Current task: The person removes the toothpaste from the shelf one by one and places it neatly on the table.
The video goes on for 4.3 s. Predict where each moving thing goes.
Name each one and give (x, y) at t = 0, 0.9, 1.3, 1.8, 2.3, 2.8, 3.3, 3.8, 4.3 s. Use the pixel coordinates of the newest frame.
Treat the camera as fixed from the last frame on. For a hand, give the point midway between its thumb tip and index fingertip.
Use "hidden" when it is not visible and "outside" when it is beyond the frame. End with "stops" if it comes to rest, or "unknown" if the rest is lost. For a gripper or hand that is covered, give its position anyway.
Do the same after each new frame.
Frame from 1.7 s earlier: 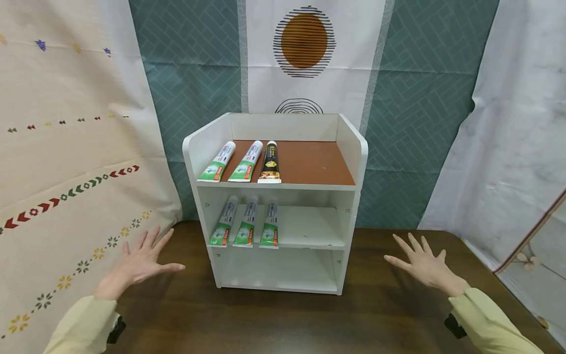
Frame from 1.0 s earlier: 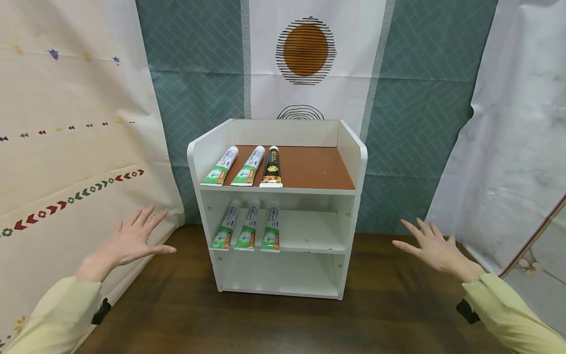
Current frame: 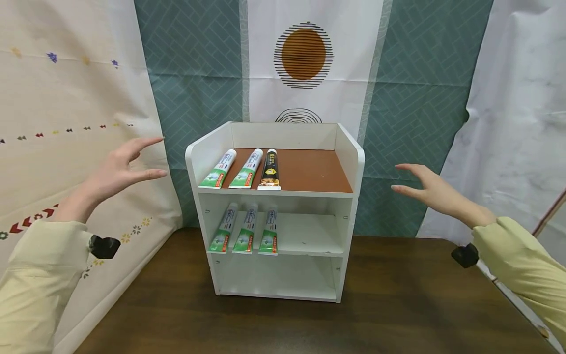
black toothpaste tube: (271, 170) (271, 170) (271, 170) (271, 170) (270, 169) (268, 170) (270, 169) (279, 154) (308, 136)
left hand: (159, 154) (196, 148) (200, 152) stops
right hand: (394, 178) (323, 123) (288, 141) (277, 164) (266, 171) (261, 171) (266, 168) (278, 155) (309, 136)

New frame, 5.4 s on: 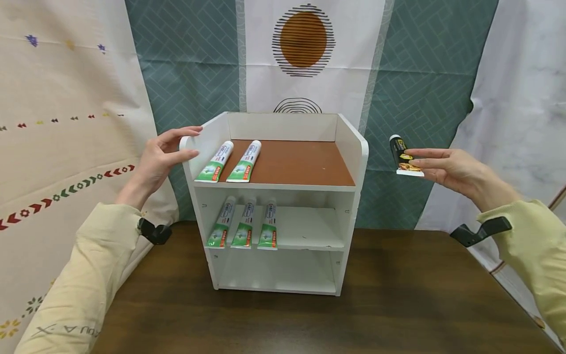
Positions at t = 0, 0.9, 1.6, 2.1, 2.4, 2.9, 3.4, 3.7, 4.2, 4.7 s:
black toothpaste tube: (402, 155) (393, 232) (386, 270) (383, 276) stops
right hand: (408, 159) (398, 241) (388, 277) (385, 284) (385, 285) (386, 286) (388, 287) (387, 287) (390, 287) (391, 253)

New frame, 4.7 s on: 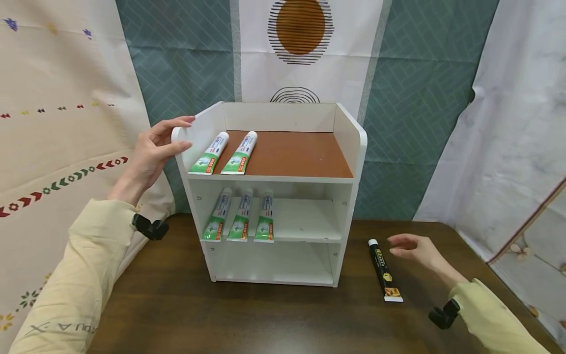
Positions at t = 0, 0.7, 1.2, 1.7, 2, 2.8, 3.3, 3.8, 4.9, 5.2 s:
right hand: (389, 246) (386, 179) (381, 133) (362, 107) (344, 104) (274, 128) (248, 149) (235, 154) (237, 150) (240, 146)

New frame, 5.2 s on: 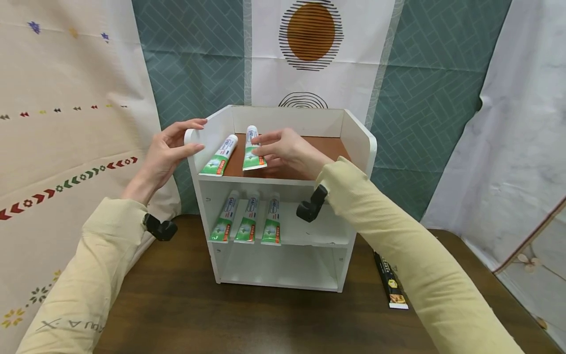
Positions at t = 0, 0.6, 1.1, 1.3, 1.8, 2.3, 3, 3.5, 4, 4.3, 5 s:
green and white toothpaste tube: (254, 149) (279, 131) (312, 122) (329, 115) (368, 109) (400, 126) (403, 178) (401, 212) (402, 239) (403, 251) (409, 270)
right hand: (250, 149) (277, 129) (310, 118) (326, 112) (371, 107) (404, 125) (404, 180) (401, 216) (402, 242) (404, 256) (409, 276)

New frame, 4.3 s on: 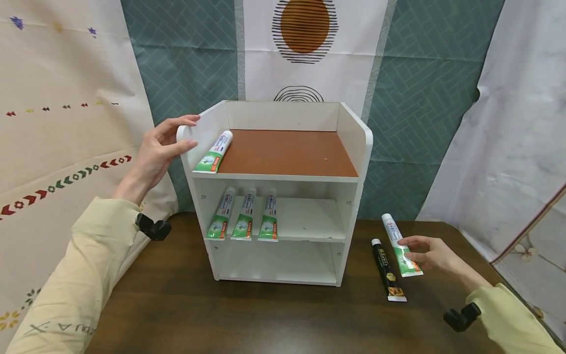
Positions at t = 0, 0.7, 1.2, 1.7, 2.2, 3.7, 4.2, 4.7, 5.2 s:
green and white toothpaste tube: (400, 246) (406, 264) (405, 268) (402, 269) stops
right hand: (401, 250) (406, 270) (405, 273) (402, 274) (401, 275) (404, 256) (395, 222) (389, 172) (375, 117)

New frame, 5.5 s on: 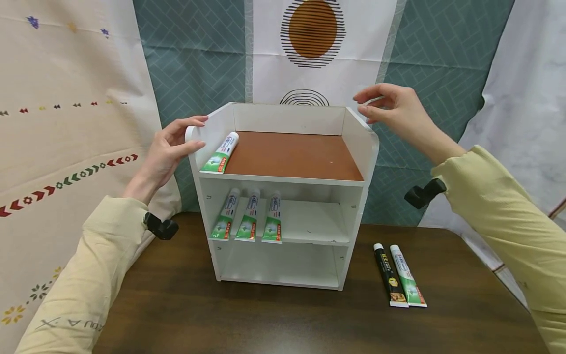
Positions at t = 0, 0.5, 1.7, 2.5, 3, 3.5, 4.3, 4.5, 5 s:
green and white toothpaste tube: (222, 153) (222, 153) (222, 153) (218, 158) (222, 154) (237, 150) (287, 119) (303, 111) (349, 102)
right hand: (355, 105) (298, 113) (224, 154) (210, 156) (214, 154) (232, 148) (283, 118) (301, 110) (350, 99)

